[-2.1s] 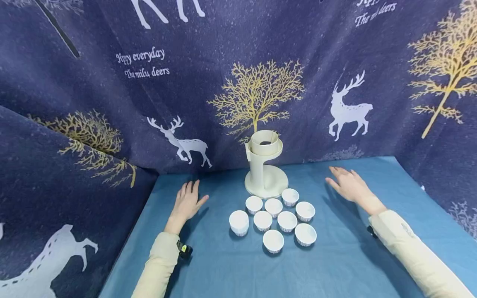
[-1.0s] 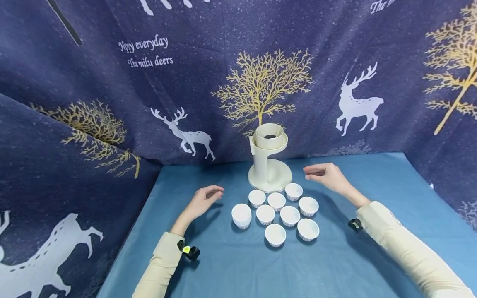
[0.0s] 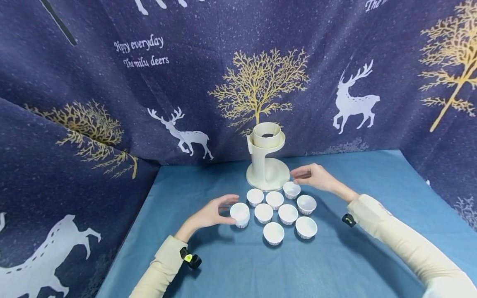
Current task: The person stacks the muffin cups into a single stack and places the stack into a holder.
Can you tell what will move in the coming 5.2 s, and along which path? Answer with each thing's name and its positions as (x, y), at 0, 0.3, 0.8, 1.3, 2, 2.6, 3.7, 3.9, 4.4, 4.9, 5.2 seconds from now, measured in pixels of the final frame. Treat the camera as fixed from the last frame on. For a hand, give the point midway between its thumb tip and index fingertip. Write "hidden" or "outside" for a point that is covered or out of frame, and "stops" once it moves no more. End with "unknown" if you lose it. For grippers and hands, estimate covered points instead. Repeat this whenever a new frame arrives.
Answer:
right hand: (291, 178) (288, 180) (284, 181) (280, 182) (274, 186) (270, 187) (260, 192) (258, 192) (255, 195) (253, 197) (253, 199)

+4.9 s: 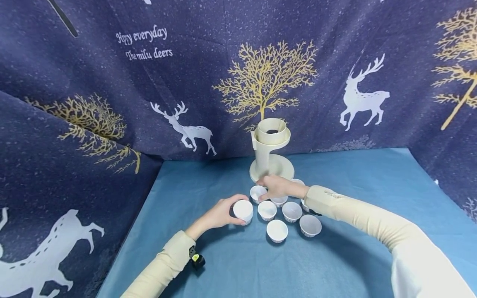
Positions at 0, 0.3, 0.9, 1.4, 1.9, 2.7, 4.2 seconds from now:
right hand: (256, 194) (257, 197) (256, 195) (253, 188) (254, 185) (252, 187) (249, 194)

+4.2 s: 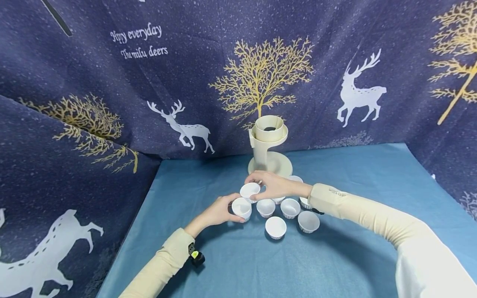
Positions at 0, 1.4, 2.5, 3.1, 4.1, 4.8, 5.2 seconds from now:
white paper muffin cup: (250, 192) (242, 203) (241, 206) stops
right hand: (247, 192) (240, 203) (240, 206) (241, 205) (246, 198) (256, 198) (260, 199)

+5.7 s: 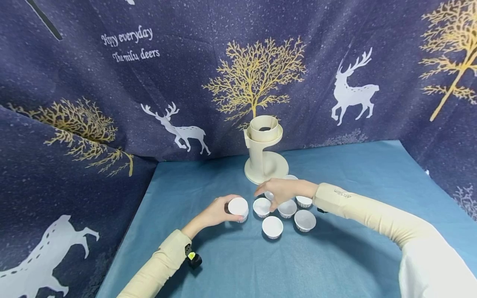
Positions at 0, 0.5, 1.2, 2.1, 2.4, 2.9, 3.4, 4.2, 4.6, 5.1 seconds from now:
white paper muffin cup: (262, 208) (262, 207) (257, 202) (256, 198) (255, 197) (252, 196) (251, 195) (246, 195) (244, 196) (241, 198)
right hand: (261, 205) (261, 208) (255, 203) (254, 199) (253, 198) (250, 199) (249, 197) (244, 195) (242, 197) (239, 197)

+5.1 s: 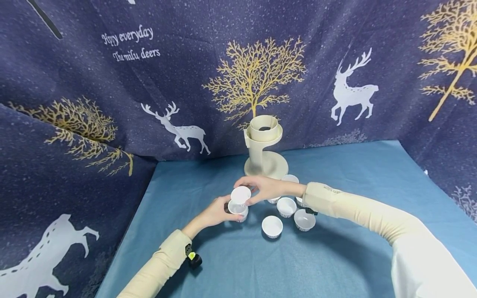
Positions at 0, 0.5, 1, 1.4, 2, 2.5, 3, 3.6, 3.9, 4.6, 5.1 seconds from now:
white paper muffin cup: (241, 197) (238, 199) (236, 201) (236, 203) stops
right hand: (239, 197) (236, 197) (234, 199) (233, 203) (236, 205) (237, 206) (239, 203) (245, 199) (248, 200) (255, 207) (260, 211)

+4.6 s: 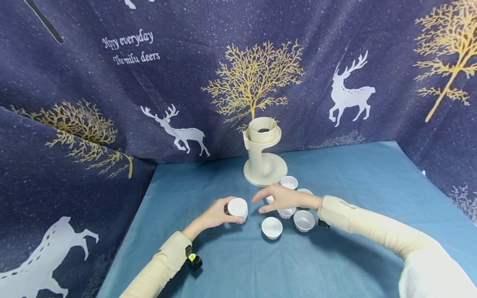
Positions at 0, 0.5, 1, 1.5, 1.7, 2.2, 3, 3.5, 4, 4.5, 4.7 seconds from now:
white paper muffin cup: (271, 228) (271, 228) (271, 228) (271, 228) (271, 228) (271, 228) (266, 222) (263, 219) (262, 217) (259, 213) (258, 211)
right hand: (255, 208) (260, 212) (265, 220) (270, 226) (270, 228) (270, 230) (263, 224) (261, 219) (260, 218) (256, 214) (255, 214)

